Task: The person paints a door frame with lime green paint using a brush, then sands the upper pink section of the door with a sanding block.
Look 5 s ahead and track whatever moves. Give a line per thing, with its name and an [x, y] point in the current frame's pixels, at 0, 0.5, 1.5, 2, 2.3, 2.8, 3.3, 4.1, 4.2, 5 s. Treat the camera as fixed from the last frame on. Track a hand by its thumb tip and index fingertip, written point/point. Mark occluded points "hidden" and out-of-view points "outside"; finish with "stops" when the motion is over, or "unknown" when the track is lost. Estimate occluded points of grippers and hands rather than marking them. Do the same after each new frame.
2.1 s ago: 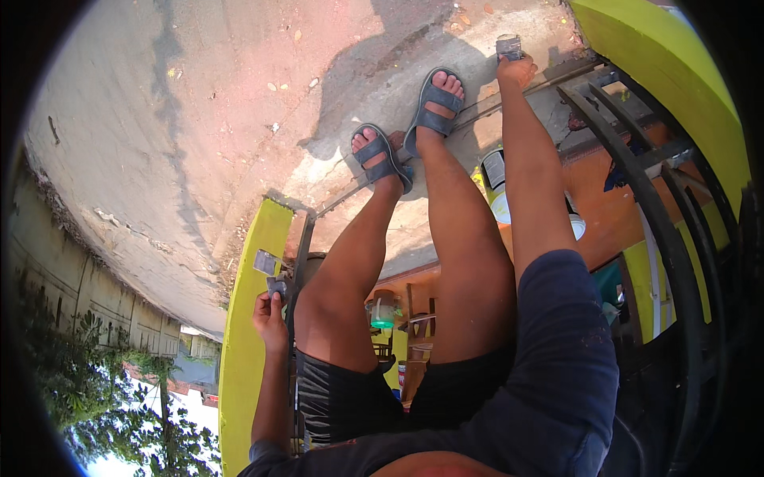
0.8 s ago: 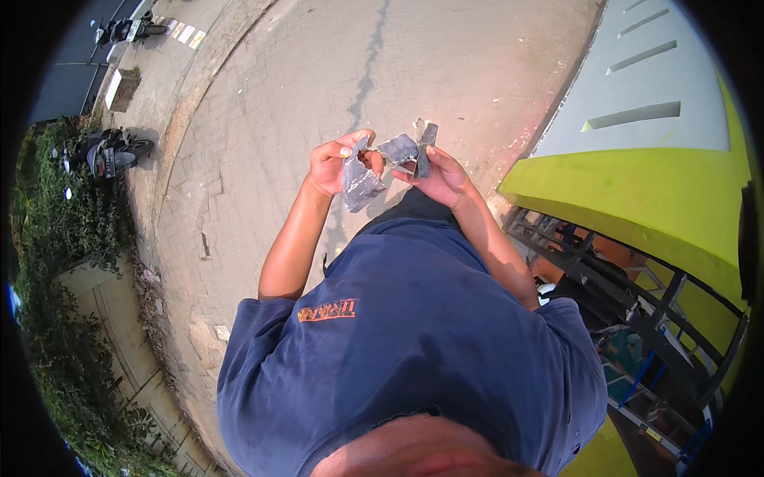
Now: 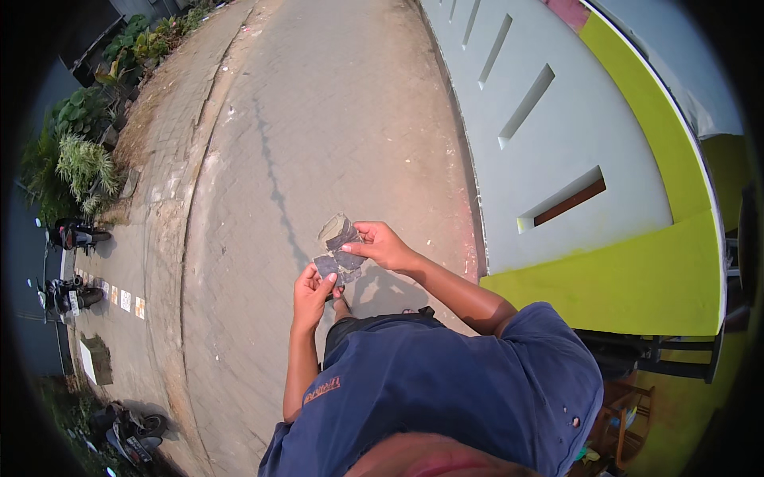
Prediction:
dark gray folded sandpaper: [343, 240] [378, 146] [443, 41] [476, 48] [487, 46] [504, 36] [542, 25] [557, 3] outside [486, 5]
creased gray sandpaper piece: [331, 270] [347, 160] [420, 44] [455, 48] [449, 37] [470, 36] [496, 59] [447, 181] stops
left hand: [335, 274]/[333, 265] [347, 159]/[346, 153] [415, 52]/[420, 45] [451, 45]/[452, 46] [448, 36]/[448, 36] [468, 35]/[468, 34] [483, 51]/[494, 55] [475, 23]/[479, 26] [478, 20]/[482, 23] [482, 3]/[483, 6]
right hand: [346, 249]/[337, 239] [374, 146]/[378, 137] [441, 37]/[444, 35] [475, 46]/[478, 47] [487, 43]/[489, 45] [507, 32]/[504, 32] [542, 23]/[553, 26] [554, 6]/[560, 0] [550, 0]/outside [495, 5]/[496, 6]

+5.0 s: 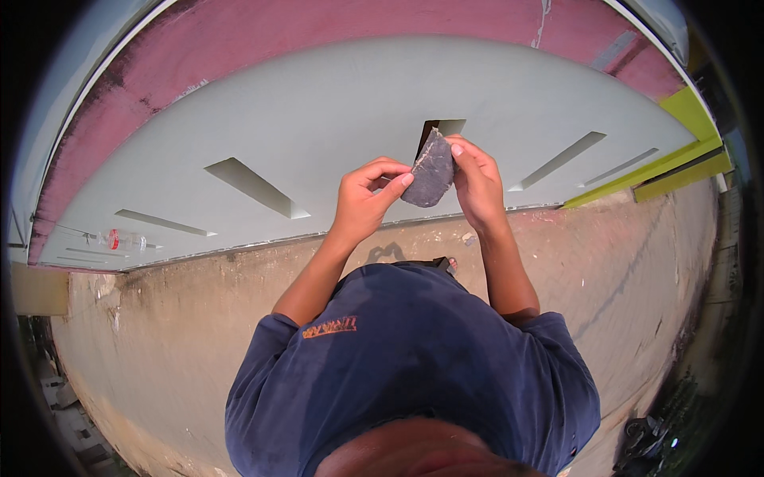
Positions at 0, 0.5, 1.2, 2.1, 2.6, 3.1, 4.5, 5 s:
dark gray folded sandpaper: [430, 171] [375, 213] [435, 203] [656, 81] [640, 43] [588, 34] [653, 87] [652, 82]
left hand: [409, 177]/[411, 176] [363, 209]/[362, 207] [414, 198]/[419, 188] outside outside outside outside outside
right hand: [456, 145]/[435, 141] [378, 192]/[373, 182] [442, 197]/[426, 179] [644, 60]/[666, 66] [619, 32]/[644, 27] [576, 34]/[607, 19] [631, 75]/[649, 70] [638, 77]/[657, 74]

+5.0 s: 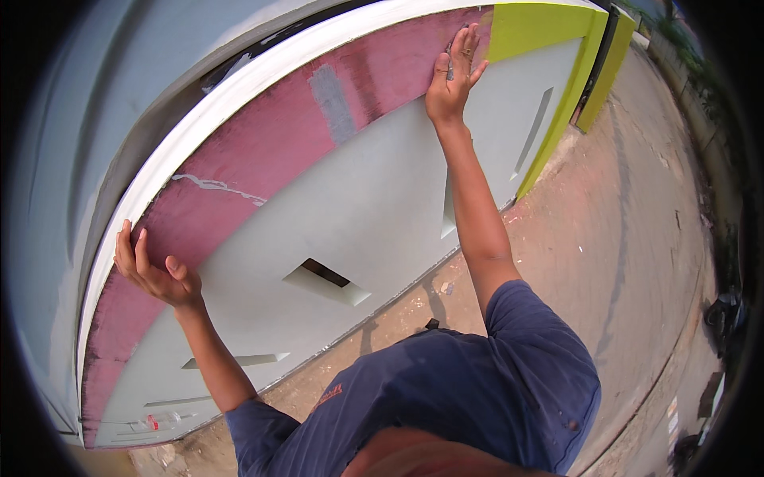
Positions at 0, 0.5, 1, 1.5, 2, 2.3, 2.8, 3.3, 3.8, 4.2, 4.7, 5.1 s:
dark gray folded sandpaper: [456, 50] [469, 63] [469, 61] [473, 44] [474, 30] [433, 29] [477, 45] [435, 60] [354, 115] [346, 58] [322, 117] [337, 100]
right hand: [435, 64]/[456, 34] [454, 67]/[473, 38] [457, 65]/[471, 38] [458, 62]/[473, 38] [451, 29]/[477, 5] [416, 42]/[432, 5] [443, 53]/[463, 29] [413, 62]/[439, 31] [338, 135]/[343, 94] [320, 99]/[323, 53] [326, 132]/[323, 93] [346, 109]/[352, 70]

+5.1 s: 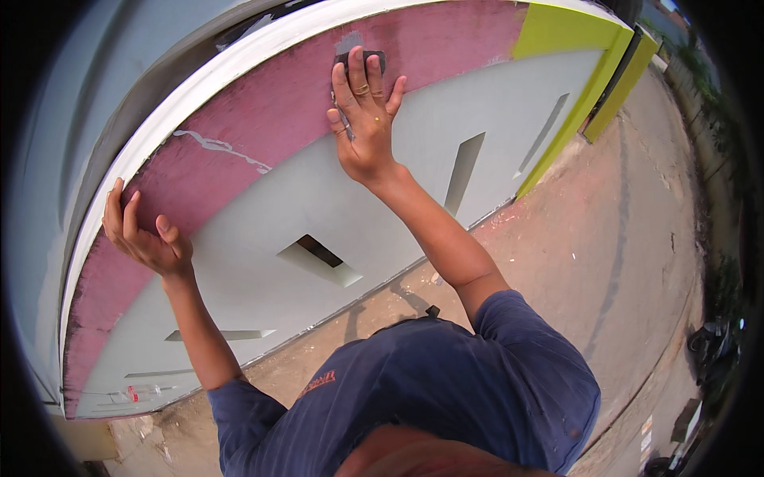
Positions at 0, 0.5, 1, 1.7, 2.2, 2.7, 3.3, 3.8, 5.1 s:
dark gray folded sandpaper: [358, 73] [275, 91] [306, 118] [434, 59] [378, 85] [294, 79] [284, 76] [337, 81] [419, 66]
left hand: [158, 214]/[135, 188] [159, 216]/[136, 192] [160, 216]/[137, 192] [161, 211]/[139, 190] [163, 201]/[142, 184] [231, 295]/[228, 283] [194, 350]/[188, 344] [183, 375]/[177, 369] [226, 325]/[221, 318]
right hand: [366, 83]/[378, 44] [265, 129]/[242, 87] [316, 134]/[297, 104] [423, 52]/[451, 18] [367, 95]/[363, 60] [288, 110]/[275, 70] [249, 101]/[271, 48] [281, 87]/[314, 41] [387, 87]/[405, 50]

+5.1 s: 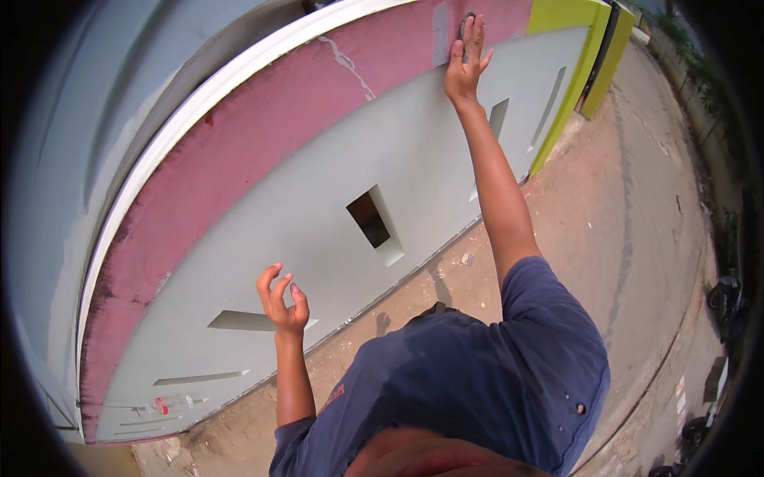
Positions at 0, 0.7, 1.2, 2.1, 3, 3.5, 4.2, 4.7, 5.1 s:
dark gray folded sandpaper: [468, 32] [451, 5] [467, 21] [505, 14] [470, 27] [503, 25] [468, 12] [457, 4] [490, 33]
left hand: [290, 284]/[287, 273] [419, 412]/[386, 437] [601, 293]/[636, 295] [386, 343]/[386, 340] [328, 348]/[331, 346] [327, 351]/[329, 348] [359, 279]/[364, 271] [374, 268]/[379, 259] [358, 281]/[363, 271]
right hand: [445, 48]/[455, 22] [435, 25]/outside [453, 33]/[464, 8] [479, 16]/outside [447, 29]/[461, 6] [485, 25]/[496, 9] [462, 20]/outside [439, 21]/outside [461, 34]/[477, 14]

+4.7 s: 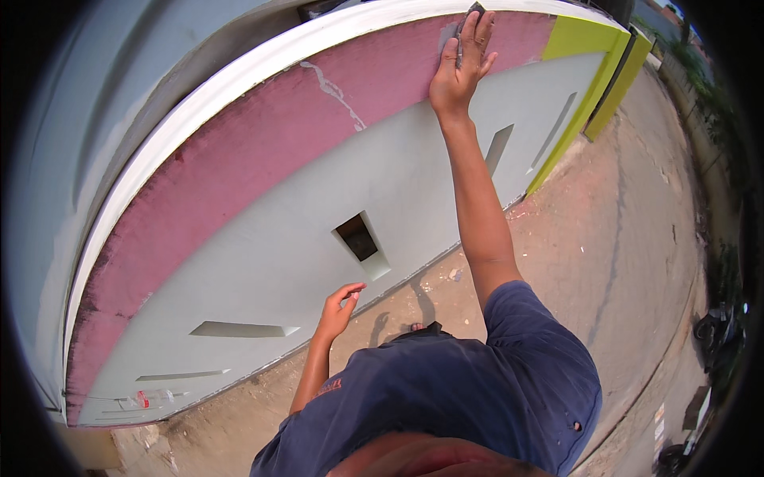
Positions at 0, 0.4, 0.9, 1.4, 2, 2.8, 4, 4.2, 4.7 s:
dark gray folded sandpaper: [472, 26] [504, 61] [437, 37] [380, 96] [284, 319] [327, 349] [255, 360] [255, 364] [328, 283]
left hand: [357, 294]/[363, 285] [340, 305]/[346, 295] [308, 327]/[314, 318] [283, 349]/[288, 339] [265, 348]/[266, 333] [309, 359]/[315, 356] [255, 373]/[238, 352] [257, 369]/[247, 343] [241, 354]/[237, 338]
right hand: [449, 45]/[464, 14] [472, 60]/[492, 38] [404, 45]/[436, 14] [348, 104]/[378, 63] [289, 304]/[280, 310] [324, 339]/[323, 339] [265, 364]/[268, 333] [264, 372]/[246, 353] [324, 272]/[321, 261]

